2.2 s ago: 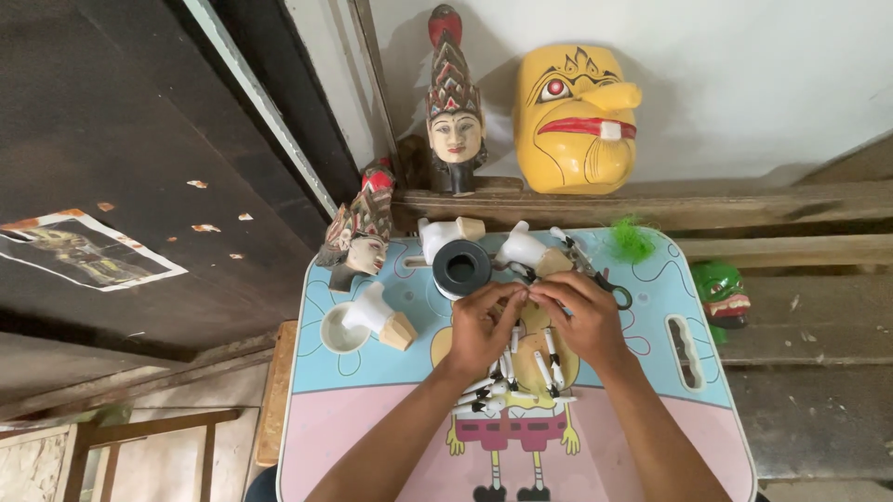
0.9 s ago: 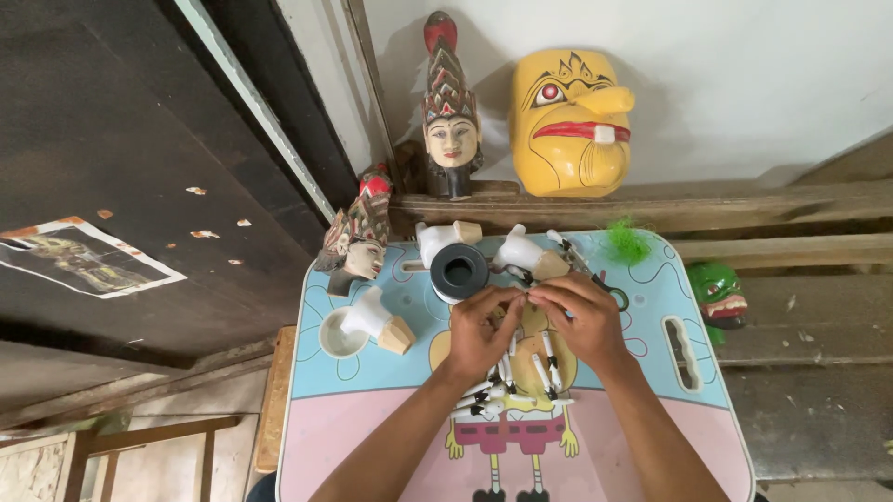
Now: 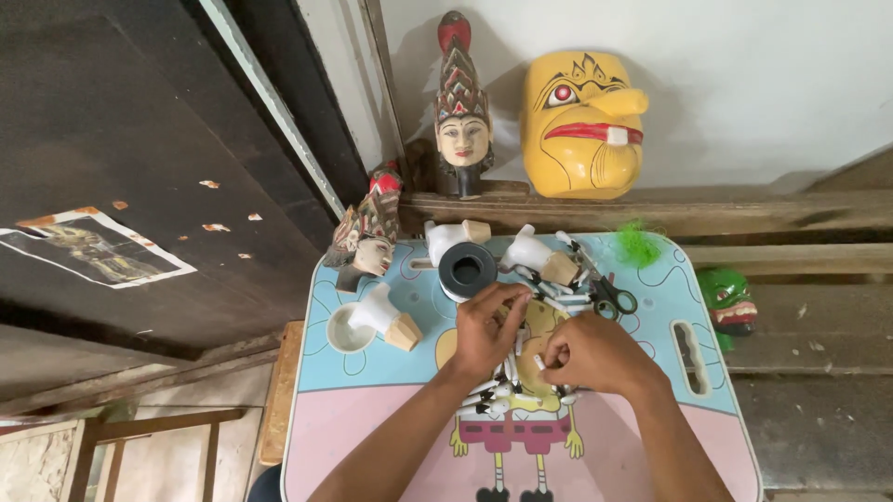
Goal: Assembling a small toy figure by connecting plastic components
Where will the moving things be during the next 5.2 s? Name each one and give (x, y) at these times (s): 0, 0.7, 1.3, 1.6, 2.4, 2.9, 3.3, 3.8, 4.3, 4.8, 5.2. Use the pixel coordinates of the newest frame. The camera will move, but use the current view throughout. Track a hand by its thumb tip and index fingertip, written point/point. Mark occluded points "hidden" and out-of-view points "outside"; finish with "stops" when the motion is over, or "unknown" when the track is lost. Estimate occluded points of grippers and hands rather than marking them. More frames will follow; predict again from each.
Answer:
white jointed puppet arm with black bands: (543, 367) (533, 291) (529, 295) (530, 292) (530, 290) (529, 289) (528, 288) (527, 288) (527, 286) (537, 285) (551, 295)
right hand: (545, 373)/(560, 378) (530, 297)/(534, 278) (521, 303)/(530, 291) (519, 303)/(529, 290) (522, 299)/(527, 283) (522, 299)/(528, 282) (525, 296)/(524, 279) (522, 297)/(526, 280) (526, 294)/(527, 280) (531, 290)/(536, 281) (533, 296)/(530, 289)

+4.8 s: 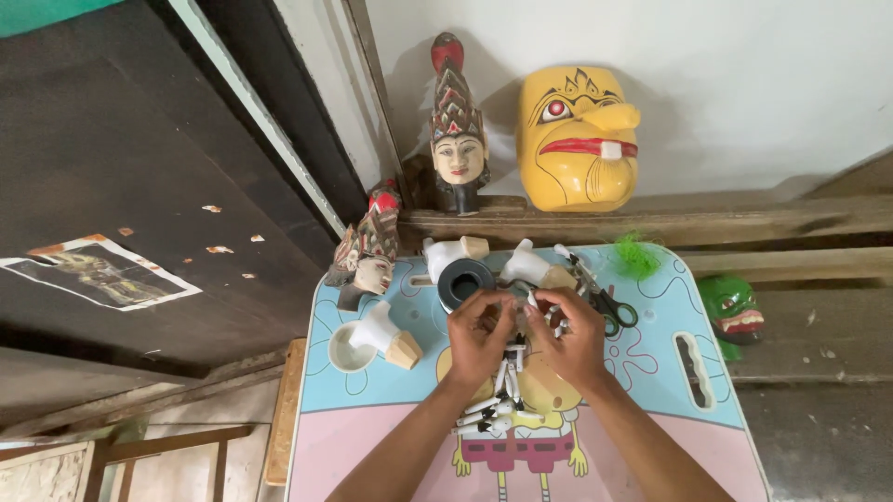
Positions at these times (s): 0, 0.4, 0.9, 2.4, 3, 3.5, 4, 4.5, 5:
white jointed puppet arm with black bands: (533, 301) (547, 311) (549, 306) (553, 313) (549, 304) (561, 297) (553, 308) (533, 304) (523, 304)
thin white thread: (516, 297) (525, 305) (527, 302) (525, 304) (524, 296) (536, 286) (530, 302) (526, 300) (517, 299)
left hand: (513, 301)/(515, 298) (521, 306)/(523, 303) (523, 306)/(526, 303) (520, 306)/(525, 304) (516, 299)/(522, 296) (530, 289)/(533, 287) (525, 304)/(528, 301) (517, 302)/(521, 301) (514, 302)/(514, 299)
right hand: (528, 306)/(533, 296) (530, 311)/(527, 304) (534, 303)/(527, 305) (532, 309)/(528, 303) (531, 301)/(524, 298) (541, 290)/(538, 289) (535, 305)/(532, 302) (530, 310)/(523, 291) (521, 312)/(514, 288)

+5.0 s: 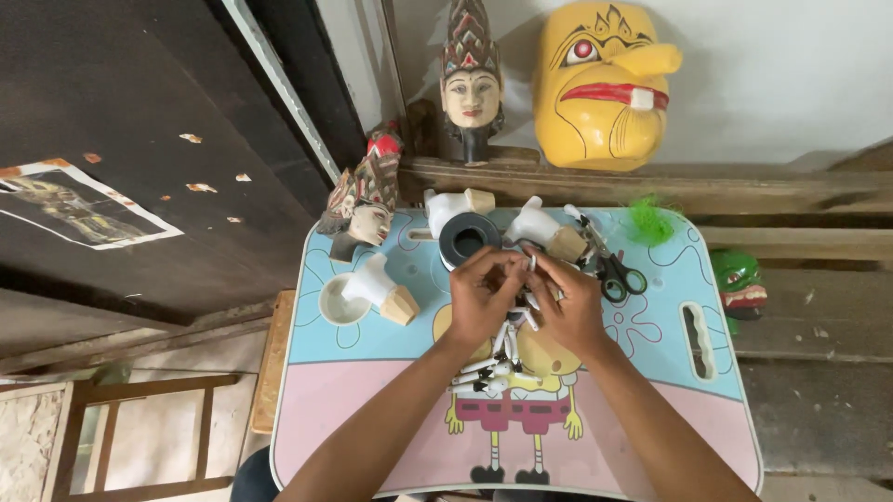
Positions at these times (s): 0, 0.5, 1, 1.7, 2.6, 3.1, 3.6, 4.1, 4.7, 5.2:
white jointed puppet arm with black bands: (532, 265) (532, 266) (531, 266) (539, 276) (544, 286) (546, 281) stops
thin white thread: (526, 259) (526, 260) (524, 260) (528, 259) (536, 263) stops
left hand: (523, 262)/(523, 259) (522, 261)/(525, 261) (522, 261)/(527, 262) (527, 263)/(532, 256) (532, 272)/(533, 258) (535, 275)/(534, 260) (537, 275)/(539, 266) stops
right hand: (528, 274)/(523, 248) (526, 273)/(521, 246) (526, 274)/(521, 248) (533, 272)/(539, 245) (543, 266)/(538, 255) (559, 262)/(556, 260) (560, 262)/(556, 256) (546, 267)/(551, 256) stops

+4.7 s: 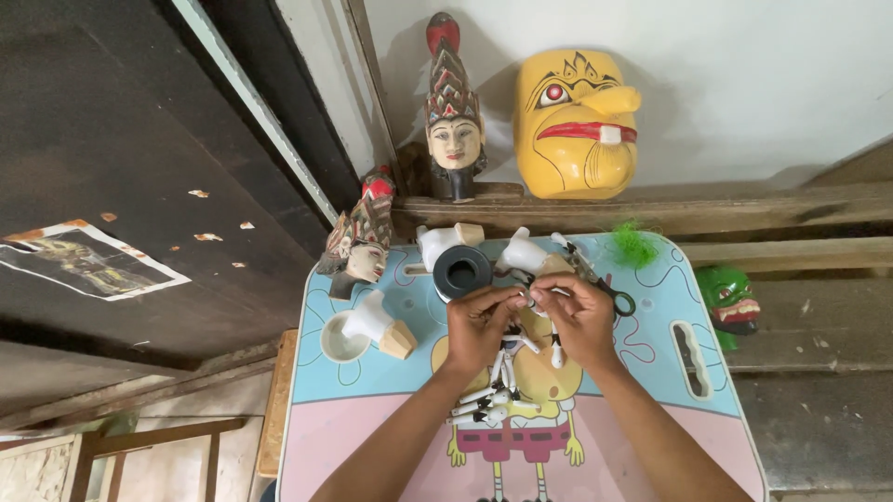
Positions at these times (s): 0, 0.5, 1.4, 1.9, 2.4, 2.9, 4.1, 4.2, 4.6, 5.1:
white jointed puppet arm with black bands: (532, 303) (532, 301) (535, 304) (534, 304) (535, 302) (539, 307) (539, 315) stops

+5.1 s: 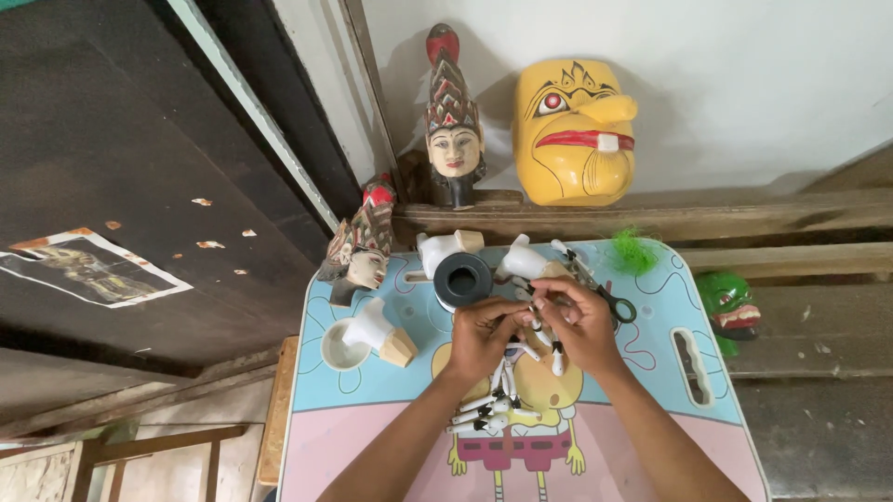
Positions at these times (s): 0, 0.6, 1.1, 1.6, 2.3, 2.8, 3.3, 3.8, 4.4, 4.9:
white jointed puppet arm with black bands: (539, 326) (540, 327) (541, 324) (542, 324) (516, 301) (513, 299) (511, 296) (519, 301) (513, 295) (512, 293)
thin white thread: (533, 298) (534, 299) (536, 301) (533, 306) (526, 295) (522, 293) (530, 290) (543, 289) (514, 316) (512, 305)
left hand: (529, 313)/(534, 304) (530, 314)/(532, 305) (529, 313)/(532, 304) (531, 314)/(534, 306) (498, 298)/(499, 287) (493, 293)/(493, 282) (489, 291)/(491, 279) (501, 298)/(500, 286) (491, 293)/(493, 282) (491, 292)/(493, 282)
right hand: (538, 304)/(532, 287) (539, 297)/(537, 294) (542, 297)/(543, 291) (540, 301)/(539, 311) (534, 300)/(523, 295) (513, 321)/(521, 318) (543, 299)/(545, 299) (561, 286)/(551, 289) (520, 331)/(519, 326) (519, 325)/(518, 316)

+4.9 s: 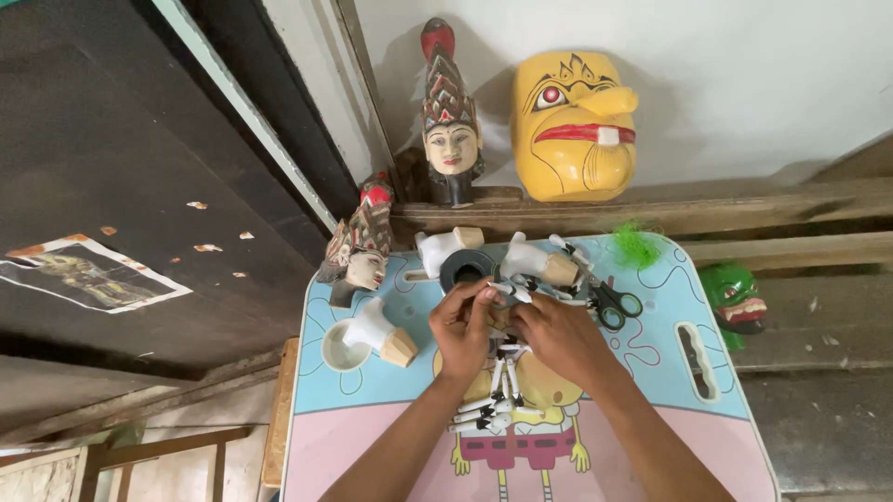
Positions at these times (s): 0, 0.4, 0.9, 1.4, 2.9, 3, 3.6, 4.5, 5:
white jointed puppet arm with black bands: (512, 290) (519, 292) (535, 306) (530, 302) (534, 316) stops
thin white thread: (512, 303) (551, 289) (552, 288) (539, 294) (542, 296) (559, 275) (544, 290) (536, 296) (546, 289)
left hand: (490, 290)/(492, 279) (494, 289)/(496, 280) (515, 300)/(519, 290) (516, 297)/(520, 289) (522, 303)/(525, 308) (522, 303)/(523, 310) (526, 304)/(528, 309) stops
right hand: (520, 322)/(519, 313) (571, 292)/(561, 297) (595, 274)/(591, 284) (546, 298)/(541, 293) (554, 292)/(547, 291) (561, 287)/(556, 286) (557, 288)/(553, 288) (544, 302)/(540, 298) (555, 294)/(550, 295)

